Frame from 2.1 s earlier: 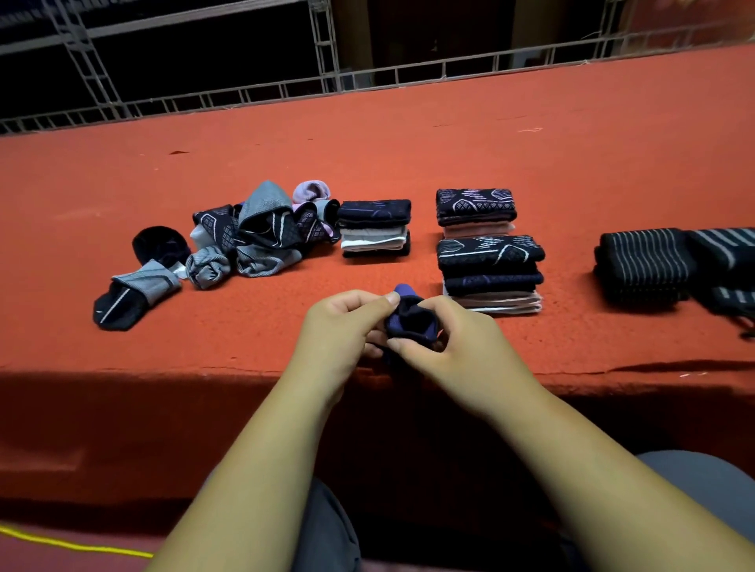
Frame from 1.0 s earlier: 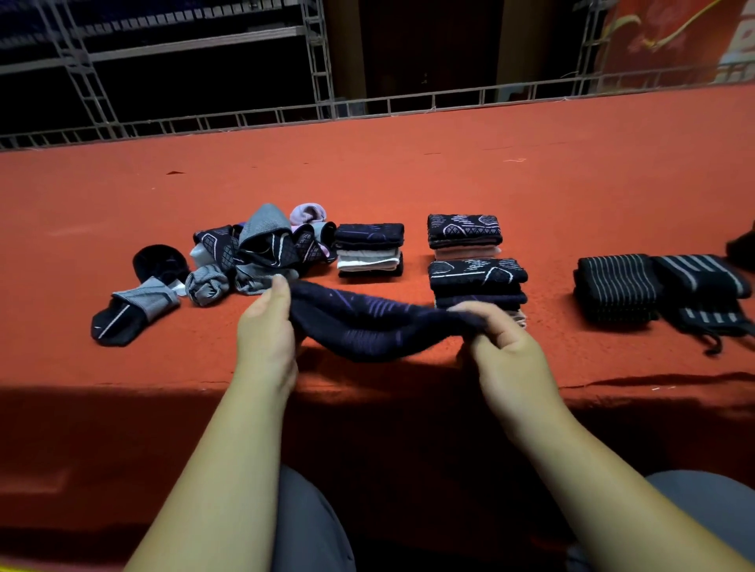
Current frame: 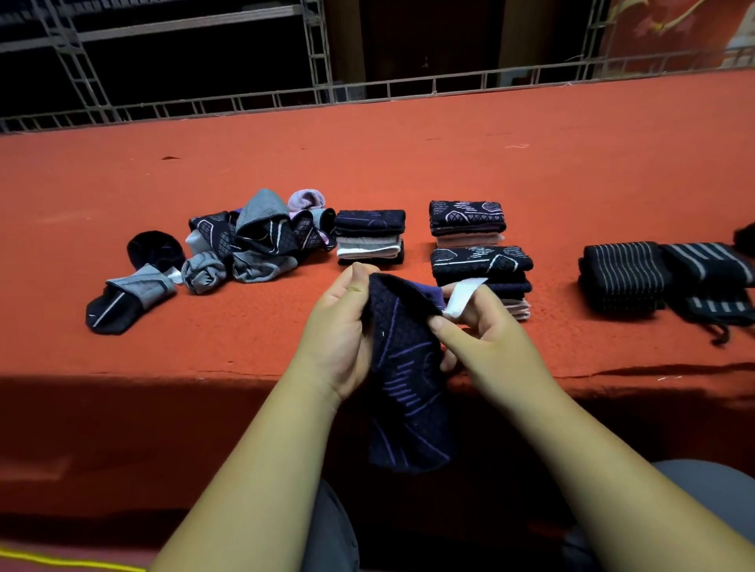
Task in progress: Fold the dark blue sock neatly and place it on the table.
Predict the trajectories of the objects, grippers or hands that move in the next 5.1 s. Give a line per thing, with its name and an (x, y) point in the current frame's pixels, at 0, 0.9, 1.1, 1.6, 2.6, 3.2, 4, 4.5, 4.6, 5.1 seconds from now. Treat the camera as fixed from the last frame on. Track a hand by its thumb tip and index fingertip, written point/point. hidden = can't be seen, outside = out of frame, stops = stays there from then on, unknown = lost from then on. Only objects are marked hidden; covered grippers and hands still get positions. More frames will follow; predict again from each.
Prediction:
dark blue sock with purple pattern: (407, 375) (431, 395) (432, 387) (446, 386) (417, 381) (444, 370) (446, 355) (445, 364) (449, 375) (446, 370)
left hand: (368, 265)/(385, 283) (422, 311)/(412, 312) (408, 310)/(415, 301) (424, 313)/(428, 305) (413, 298)/(435, 311) (403, 294)/(419, 297) (413, 335)/(411, 313) (404, 337)/(412, 318) (397, 343)/(408, 324) (421, 351)/(417, 326)
right hand: (434, 322)/(438, 306) (468, 299)/(468, 310) (462, 307)/(468, 276) (474, 313)/(464, 301) (466, 319)/(447, 302) (473, 309)/(469, 303) (473, 336)/(462, 315) (487, 333)/(465, 316) (492, 341)/(474, 333) (480, 342)/(471, 325)

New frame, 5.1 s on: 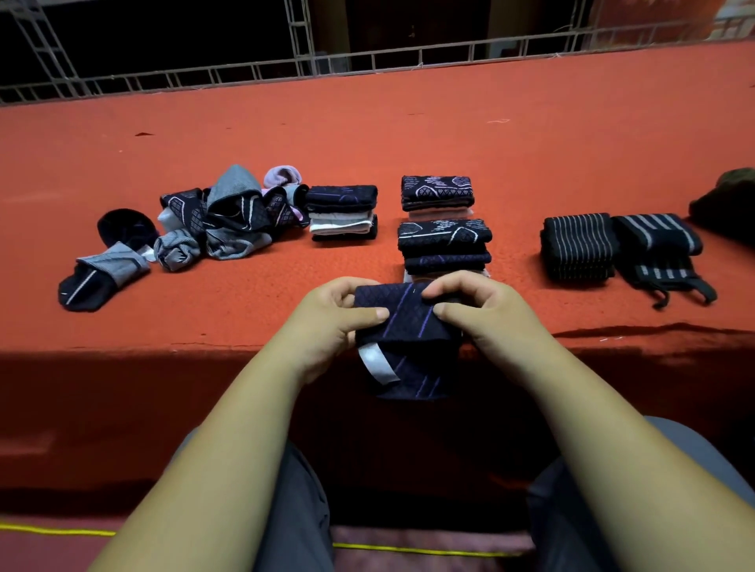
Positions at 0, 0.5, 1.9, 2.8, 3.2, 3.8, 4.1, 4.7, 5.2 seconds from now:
dark blue sock with purple pattern: (407, 336) (404, 318) (399, 298) (322, 266) (323, 269) (321, 270) stops
left hand: (384, 319)/(382, 296) (373, 291)/(385, 284) (374, 305)/(377, 290) (292, 280)/(298, 255) (300, 273)/(294, 259) (296, 274)/(292, 265) (282, 263)/(280, 261) (246, 230)/(245, 212) (232, 222)/(244, 205)
right hand: (439, 309)/(429, 292) (430, 299)/(428, 302) (432, 296)/(430, 288) (363, 285)/(346, 260) (362, 277)/(360, 255) (359, 276)/(350, 263) (354, 275)/(343, 272) (347, 274)/(340, 268) (350, 279)/(342, 275)

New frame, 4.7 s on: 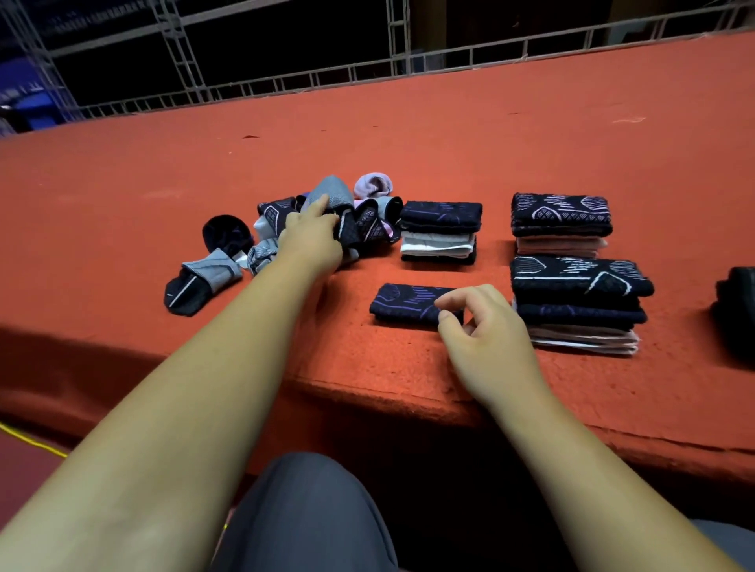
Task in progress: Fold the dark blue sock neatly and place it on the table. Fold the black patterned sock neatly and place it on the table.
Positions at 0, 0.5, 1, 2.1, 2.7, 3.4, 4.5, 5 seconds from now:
black sock with white pattern and gray lining: (332, 205) (331, 216) (324, 219) (501, 358) (526, 363) (532, 441) (533, 436) (549, 464)
left hand: (335, 248)/(335, 228) (321, 239)/(335, 220) (315, 256)/(320, 234) (443, 329)/(456, 317) (420, 311)/(412, 293) (486, 380)/(500, 337) (495, 368)/(496, 346) (430, 357)/(449, 328)
right hand: (444, 316)/(437, 309) (448, 323)/(440, 319) (444, 324)/(434, 320) (547, 355)/(541, 362) (617, 375)/(599, 373) (558, 389)/(545, 388) (567, 385)/(555, 407) (576, 402)/(549, 378)

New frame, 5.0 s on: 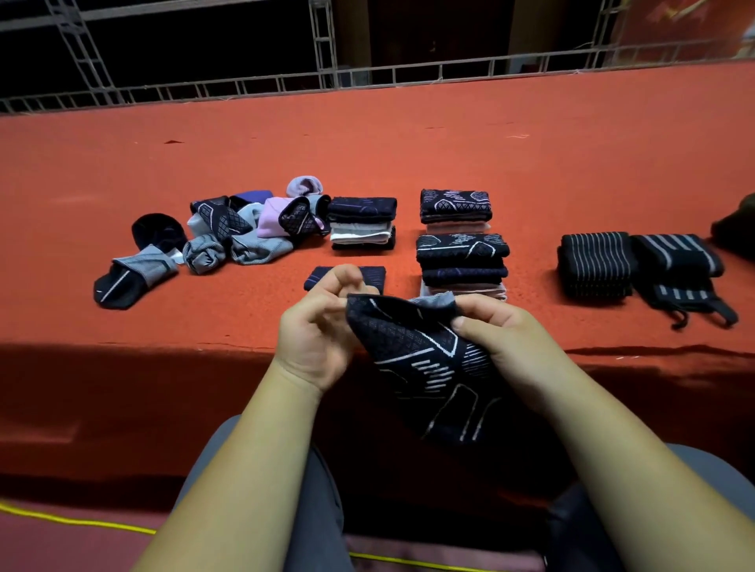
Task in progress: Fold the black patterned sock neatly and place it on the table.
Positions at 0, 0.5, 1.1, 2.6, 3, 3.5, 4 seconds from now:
black sock with white pattern and gray lining: (436, 368) (451, 372) (422, 370) (430, 358) (435, 357) (421, 345) (424, 337)
left hand: (350, 305)/(363, 280) (434, 340)/(424, 313) (400, 294)/(400, 301) (370, 325)/(389, 314) (413, 339)/(403, 311) (394, 299)/(385, 282) (407, 322)/(412, 305)
right hand: (456, 328)/(437, 312) (454, 322)/(438, 309) (429, 333)/(418, 308) (493, 336)/(461, 327) (452, 342)/(462, 324) (454, 329)/(448, 332) (451, 325)/(442, 313)

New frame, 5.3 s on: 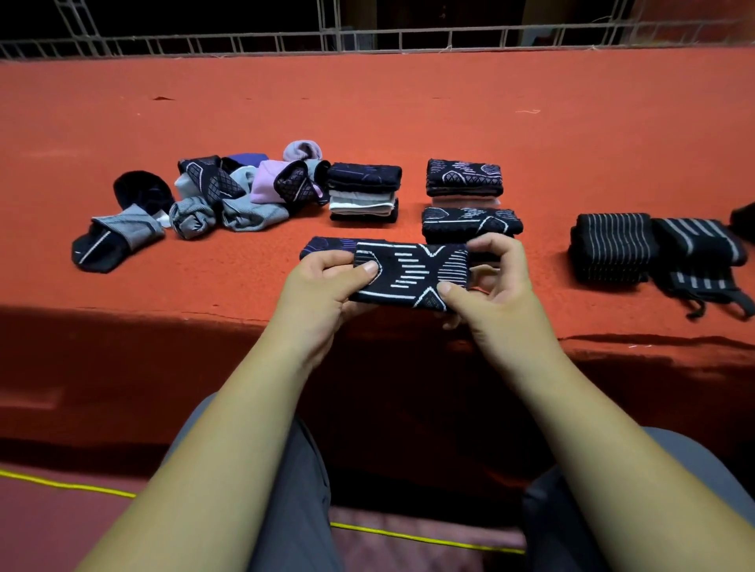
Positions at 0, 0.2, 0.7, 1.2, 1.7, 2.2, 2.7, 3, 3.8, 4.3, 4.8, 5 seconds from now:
black sock with white pattern and gray lining: (409, 275) (391, 267) (342, 228) (341, 244) stops
black sock with pink pattern and pink lining: (285, 183) (285, 183) (285, 183) (285, 183) (285, 183) (295, 181) (299, 181) (325, 175) (427, 305) (419, 300) (417, 292) (417, 330)
left hand: (372, 269)/(360, 263) (354, 257)/(337, 269) (308, 244)/(304, 217) (311, 253)/(314, 236) (304, 261)/(314, 234) (272, 192)/(282, 179) (277, 181)/(290, 180) (293, 167)/(304, 139) (422, 295)/(428, 254) (355, 256)/(366, 261) (311, 242)/(325, 242) (339, 250)/(351, 248)
right hand: (443, 286)/(466, 248) (421, 279)/(431, 274) (376, 253)/(368, 216) (371, 253)/(367, 238) (380, 250)/(367, 235) (371, 256)/(352, 249) (372, 259)/(354, 252) (380, 248)/(368, 247) (436, 310)/(438, 304) (484, 310)/(479, 311) (521, 291)/(511, 296) (539, 273)/(522, 346)

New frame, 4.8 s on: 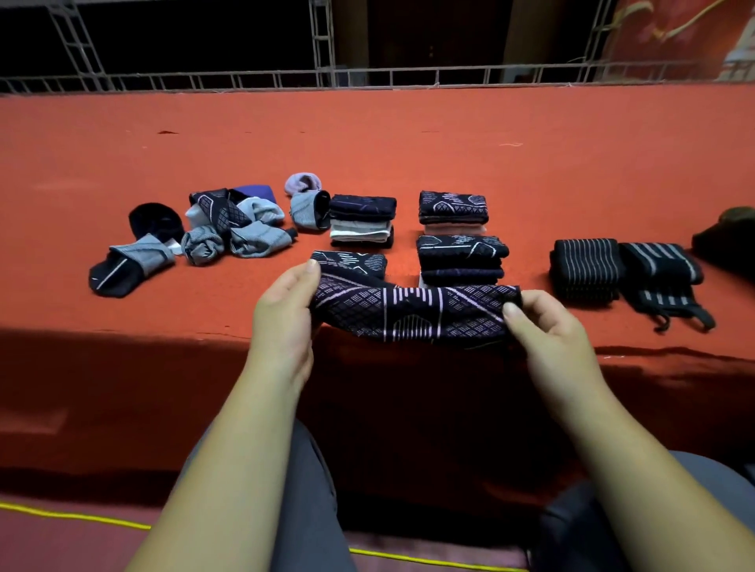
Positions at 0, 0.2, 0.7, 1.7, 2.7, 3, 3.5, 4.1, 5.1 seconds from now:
black sock with pink pattern and pink lining: (413, 311) (414, 346) (404, 416) (411, 396) (399, 379) (405, 391) (412, 382) (429, 386) (427, 373)
left hand: (318, 268)/(330, 268) (344, 274)/(354, 272) (383, 311)/(392, 314) (385, 297)/(387, 296) (389, 328)/(405, 308) (392, 328)/(410, 308) (393, 324)/(406, 304) (403, 314)/(400, 297) (399, 317)/(399, 299)
right hand: (505, 309)/(496, 313) (518, 292)/(507, 357) (431, 342)/(417, 323) (444, 339)/(449, 343) (438, 369)/(423, 361) (446, 350)/(429, 341) (454, 335)/(440, 310) (455, 337)/(452, 332) (468, 319)/(459, 312)

